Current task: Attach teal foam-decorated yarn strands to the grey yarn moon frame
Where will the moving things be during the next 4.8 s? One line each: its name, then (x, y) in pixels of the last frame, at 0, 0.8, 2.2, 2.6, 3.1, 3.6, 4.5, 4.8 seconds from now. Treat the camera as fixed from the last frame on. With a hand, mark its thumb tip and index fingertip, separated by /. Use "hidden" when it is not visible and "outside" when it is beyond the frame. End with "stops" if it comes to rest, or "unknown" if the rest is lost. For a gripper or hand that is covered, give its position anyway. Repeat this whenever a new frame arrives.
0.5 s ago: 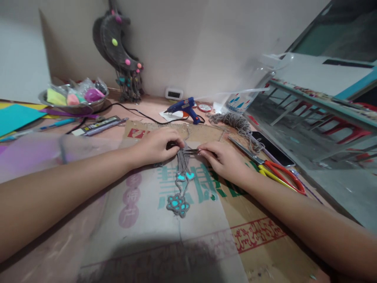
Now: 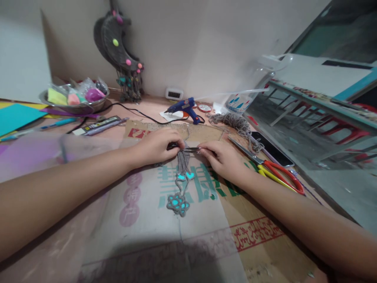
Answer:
small metal thread snips: (194, 150) (192, 149) (203, 143) (207, 142) (198, 148) (199, 149) (192, 152) (192, 153)
left hand: (178, 148)/(183, 149) (177, 148)/(182, 147) (181, 134)/(178, 140) (171, 119)/(166, 128) (180, 112)/(175, 126) (137, 92)/(139, 95) (175, 139)/(174, 135) (175, 139)/(174, 136)
right hand: (201, 150)/(196, 150) (200, 149)/(195, 149) (205, 144)/(200, 144) (202, 148)/(201, 140) (198, 151)/(194, 147) (198, 152)/(194, 146) (195, 154)/(190, 150) (194, 154)/(190, 151)

